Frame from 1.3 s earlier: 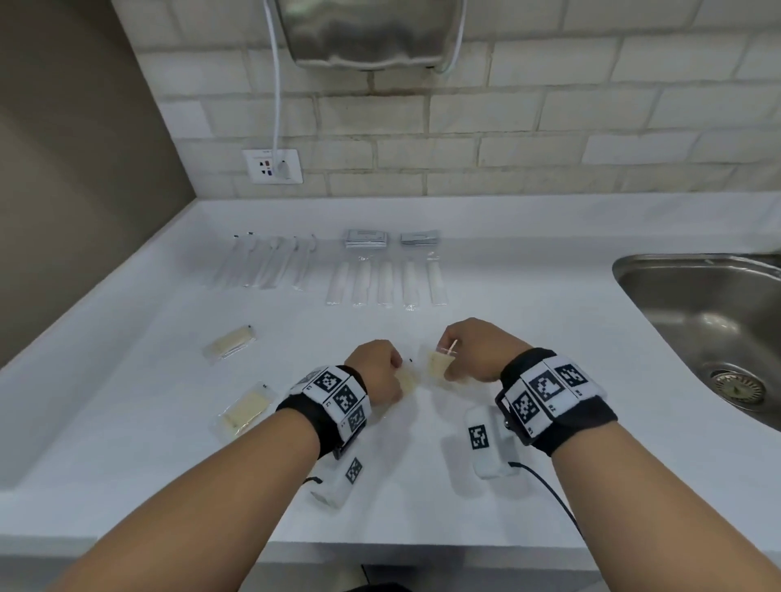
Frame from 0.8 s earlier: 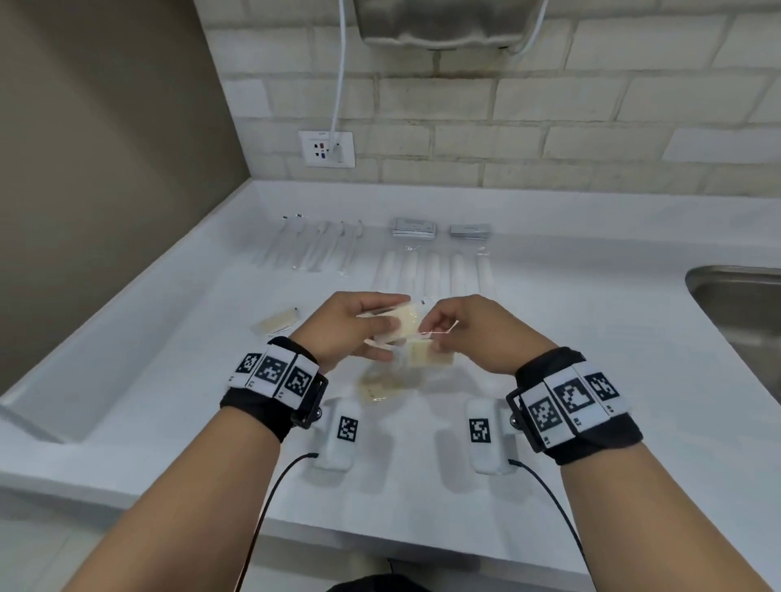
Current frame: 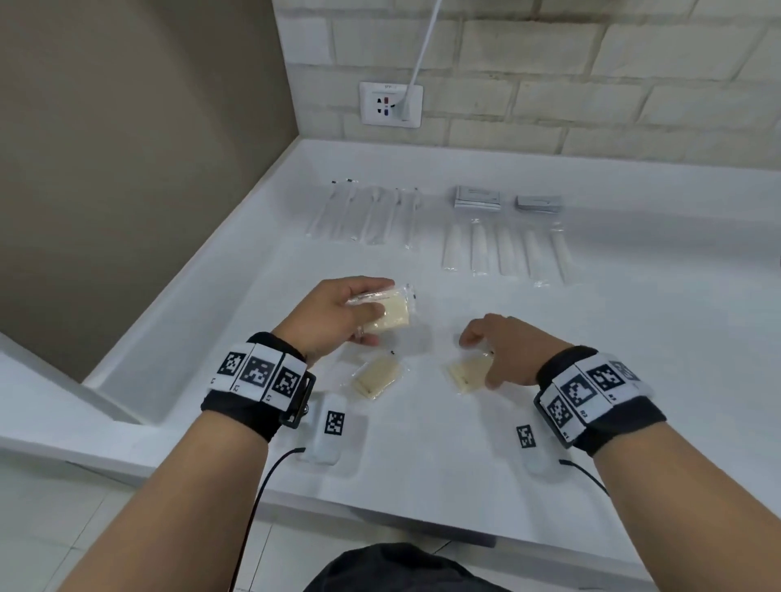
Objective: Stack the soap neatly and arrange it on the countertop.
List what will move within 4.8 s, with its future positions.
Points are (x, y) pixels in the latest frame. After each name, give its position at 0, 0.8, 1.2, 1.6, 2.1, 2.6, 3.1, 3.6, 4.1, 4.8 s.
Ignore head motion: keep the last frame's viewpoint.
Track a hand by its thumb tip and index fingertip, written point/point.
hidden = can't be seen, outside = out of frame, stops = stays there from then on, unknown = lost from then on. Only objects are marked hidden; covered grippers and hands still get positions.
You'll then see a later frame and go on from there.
wrapped cream soap bar: (387, 311) (329, 296) (320, 285) (313, 260) (320, 261) (351, 309) (372, 309) stops
wrapped cream soap bar: (470, 371) (372, 383) (365, 366) (356, 308) (357, 306) (369, 326) hidden hidden hidden hidden
left hand: (381, 309)/(394, 284) (321, 295)/(331, 270) (311, 285)/(320, 260) (305, 260)/(312, 237) (313, 260)/(320, 238) (340, 301)/(359, 294) (366, 317)/(367, 294) (361, 319)/(371, 294) (358, 324)/(370, 302) (371, 323)/(365, 308)
right hand: (493, 383)/(462, 345) (395, 390)/(366, 361) (385, 373)/(365, 349) (374, 322)/(352, 267) (375, 314)/(358, 283) (387, 330)/(373, 313) (387, 328)/(387, 299) (389, 322)/(382, 299) (395, 321)/(382, 304) (394, 327)/(382, 300)

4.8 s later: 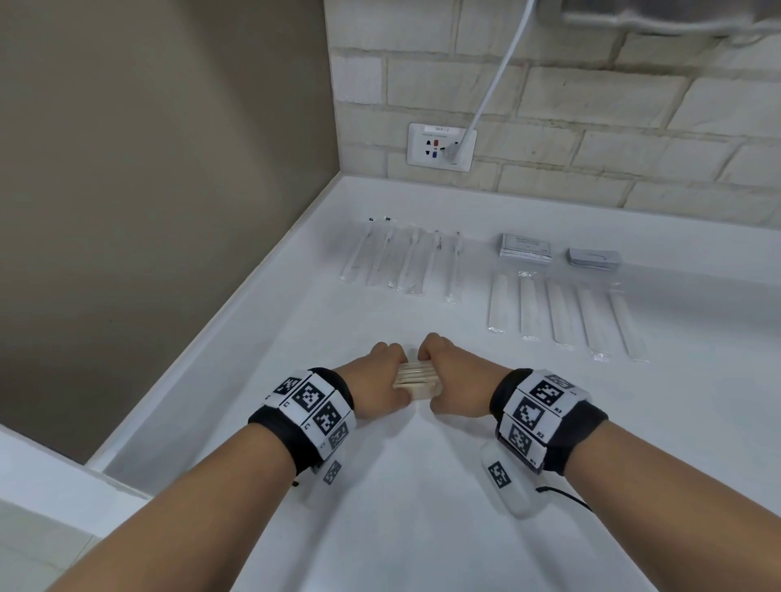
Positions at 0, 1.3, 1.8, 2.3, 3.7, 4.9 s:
wrapped cream soap bar: (417, 378) (420, 389) (422, 388) (442, 354) (712, 268) (690, 268)
left hand: (409, 394)/(403, 373) (416, 406)/(413, 375) (417, 399)/(416, 377) (438, 374)/(428, 345) (713, 269)/(695, 272) (679, 276)/(658, 270)
right hand: (435, 400)/(423, 366) (436, 408)/(423, 379) (434, 403)/(417, 378) (456, 378)/(452, 359) (718, 275)/(709, 277) (693, 288)/(705, 285)

